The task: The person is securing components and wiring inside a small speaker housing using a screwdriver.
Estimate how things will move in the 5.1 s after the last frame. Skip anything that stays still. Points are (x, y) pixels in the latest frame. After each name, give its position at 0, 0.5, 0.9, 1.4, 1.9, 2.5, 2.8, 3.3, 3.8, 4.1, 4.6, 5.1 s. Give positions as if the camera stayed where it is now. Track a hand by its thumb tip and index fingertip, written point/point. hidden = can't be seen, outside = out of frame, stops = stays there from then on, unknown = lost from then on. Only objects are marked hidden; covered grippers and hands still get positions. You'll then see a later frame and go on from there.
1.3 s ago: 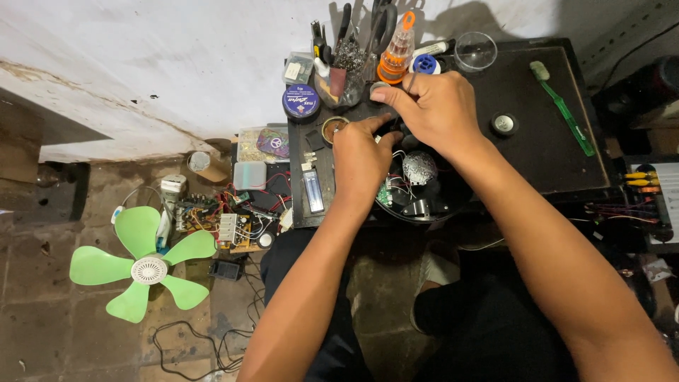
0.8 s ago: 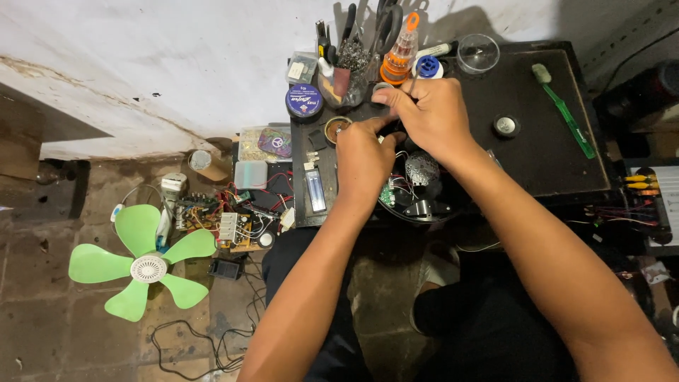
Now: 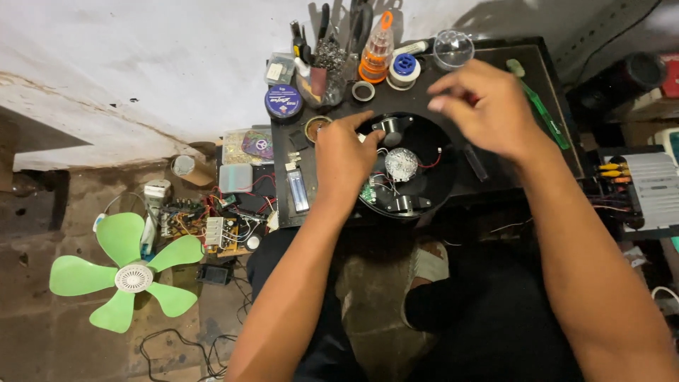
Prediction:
small red-handled screwdriver: (408, 110) (420, 121) (419, 121) (416, 118) (413, 120) (431, 107) (430, 107) (430, 106) (470, 83) (450, 89) (430, 97) (429, 97)
left hand: (382, 137)/(373, 117) (375, 138)/(367, 106) (381, 140)/(391, 125) (389, 133)/(396, 134) (391, 135)/(397, 122) (389, 132)/(395, 117) (391, 132)/(397, 120) (389, 128)/(395, 119) (393, 129)/(397, 122) stops
right hand: (433, 102)/(436, 92) (413, 124)/(419, 124) (415, 126)/(423, 121) (420, 123)/(425, 120) (424, 124)/(414, 116) (421, 117)/(418, 119) (422, 117)/(419, 115) (423, 115)/(419, 118) (467, 85)/(453, 81) (455, 77)/(445, 83) (435, 84)/(426, 93) (430, 94)/(422, 94)

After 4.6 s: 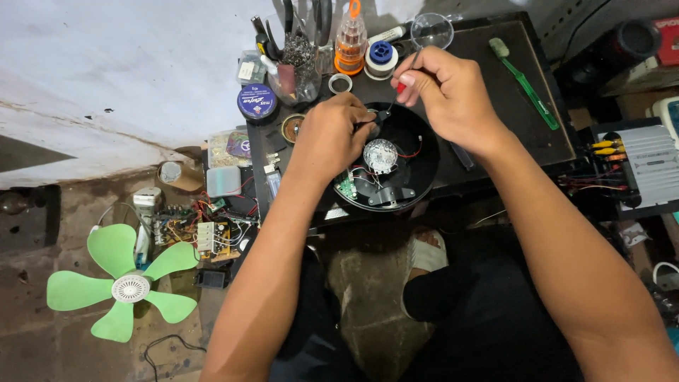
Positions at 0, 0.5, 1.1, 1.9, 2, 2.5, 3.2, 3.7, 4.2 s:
round black speaker housing: (386, 158) (387, 157) (387, 157) (385, 158) (386, 158) (385, 158) (386, 158) (386, 159) (396, 172)
small red-handled screwdriver: (401, 87) (401, 87) (401, 86) (404, 76) (403, 74) (399, 85) (403, 76) (421, 70) (429, 98)
left hand: (372, 126)/(374, 118) (372, 126)/(374, 117) (371, 127)/(374, 118) (371, 126)/(374, 120) (371, 126)/(374, 120) (371, 127)/(374, 121) (370, 127)/(373, 120) (372, 128)/(373, 121) (434, 136)/(419, 91)
right hand: (405, 73)/(397, 83) (402, 83)/(393, 84) (386, 91)/(401, 91) (381, 71)/(416, 82) (383, 70)/(408, 80) (387, 96)/(390, 99) (378, 79)/(406, 85) (387, 64)/(418, 87) (415, 81)/(426, 118)

